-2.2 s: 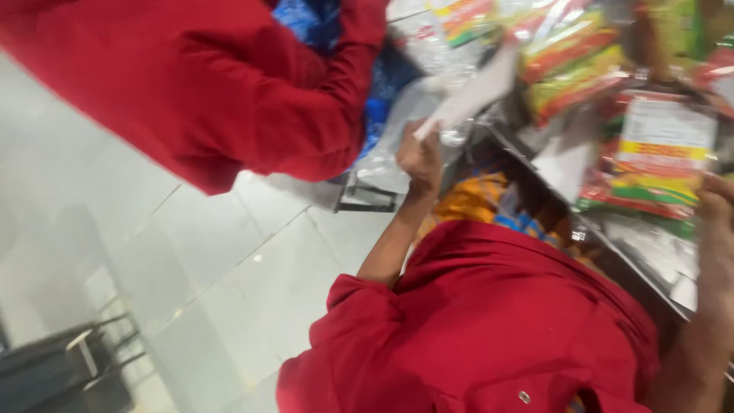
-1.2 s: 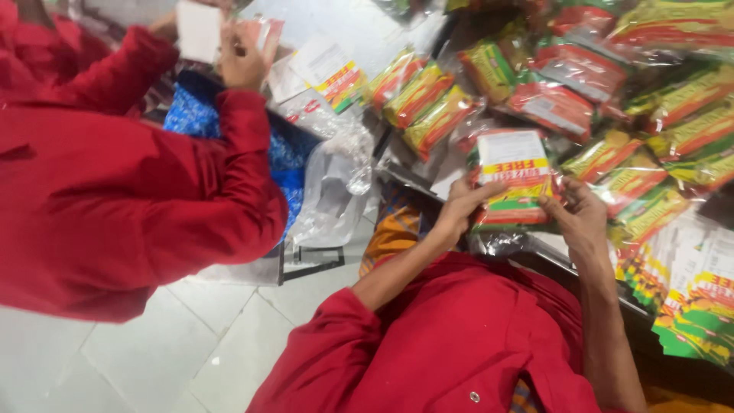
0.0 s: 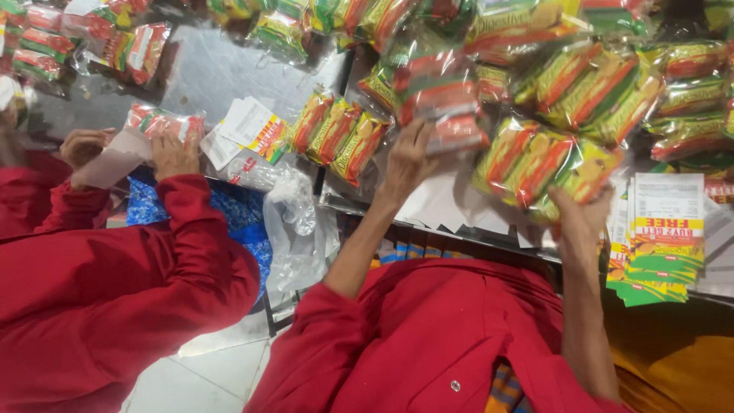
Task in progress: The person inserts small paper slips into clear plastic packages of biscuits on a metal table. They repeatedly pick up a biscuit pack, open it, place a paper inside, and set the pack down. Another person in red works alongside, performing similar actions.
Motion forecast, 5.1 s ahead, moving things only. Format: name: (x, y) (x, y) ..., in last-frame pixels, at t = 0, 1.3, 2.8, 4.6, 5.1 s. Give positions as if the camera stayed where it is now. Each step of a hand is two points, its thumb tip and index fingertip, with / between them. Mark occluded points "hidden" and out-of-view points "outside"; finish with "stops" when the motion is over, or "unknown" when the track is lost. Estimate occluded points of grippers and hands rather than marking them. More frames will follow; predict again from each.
clear biscuit multipack: (442, 98) (414, 170) stops
clear biscuit multipack: (548, 166) (497, 186) (506, 178) (506, 178) (517, 182)
printed promo slip: (667, 220) (664, 227) (490, 185) (524, 185) (523, 185)
left hand: (437, 154)/(434, 118) (466, 245)/(480, 218) (494, 212)/(498, 209) (311, 243)/(299, 240) (360, 249)/(358, 249)
right hand: (554, 187)/(595, 173) (699, 193)/(707, 187) (513, 213)/(511, 205) (524, 183)/(536, 171) (559, 163)/(560, 166)

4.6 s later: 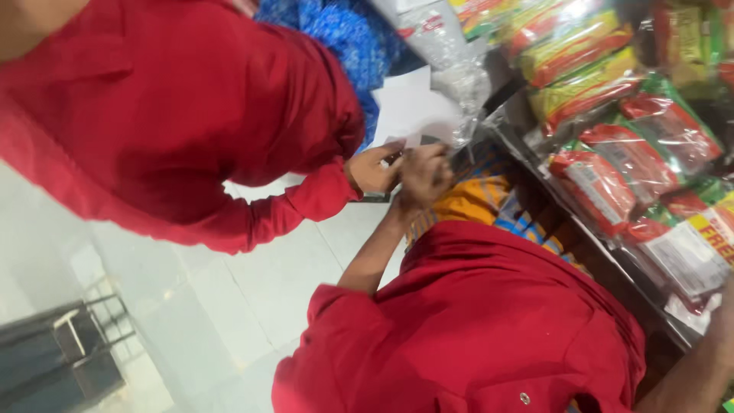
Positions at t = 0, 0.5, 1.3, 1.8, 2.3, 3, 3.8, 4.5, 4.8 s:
clear biscuit multipack: (692, 235) (715, 242) (679, 254) (587, 39) outside stops
printed promo slip: (700, 243) (705, 244) (672, 269) (589, 52) outside stops
clear biscuit multipack: outside outside outside outside outside outside (729, 208) (704, 169) (730, 173)
left hand: (447, 156)/(440, 145) (491, 194)/(490, 193) (681, 246)/(673, 228) outside outside outside (632, 266)/(717, 252) (636, 220)/(689, 193) (647, 303)/(708, 291)
right hand: (707, 243)/(728, 239) outside (702, 281)/(728, 273) outside outside outside (664, 277)/(733, 262) outside outside

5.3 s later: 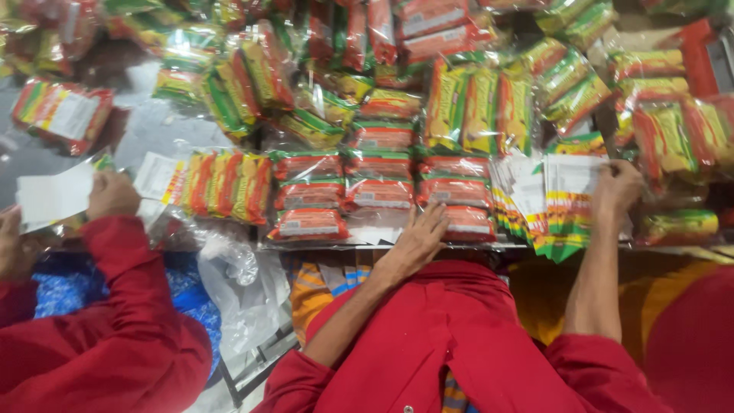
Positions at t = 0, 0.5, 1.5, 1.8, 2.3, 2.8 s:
printed promo slip: (572, 193) (453, 196) (405, 182) (409, 181) (417, 164) (396, 162)
white backing paper: hidden hidden hidden hidden (309, 219) (295, 213)
left hand: (442, 246)/(447, 218) (435, 200)/(436, 190) (427, 206)/(428, 200) (429, 213)/(430, 204) (286, 256)/(284, 253) (275, 258)/(272, 256)
right hand: (605, 162)/(610, 157) (475, 161)/(469, 158) (444, 209)/(443, 199) (450, 209)/(446, 204) (464, 161)/(464, 164) (422, 189)/(426, 183)

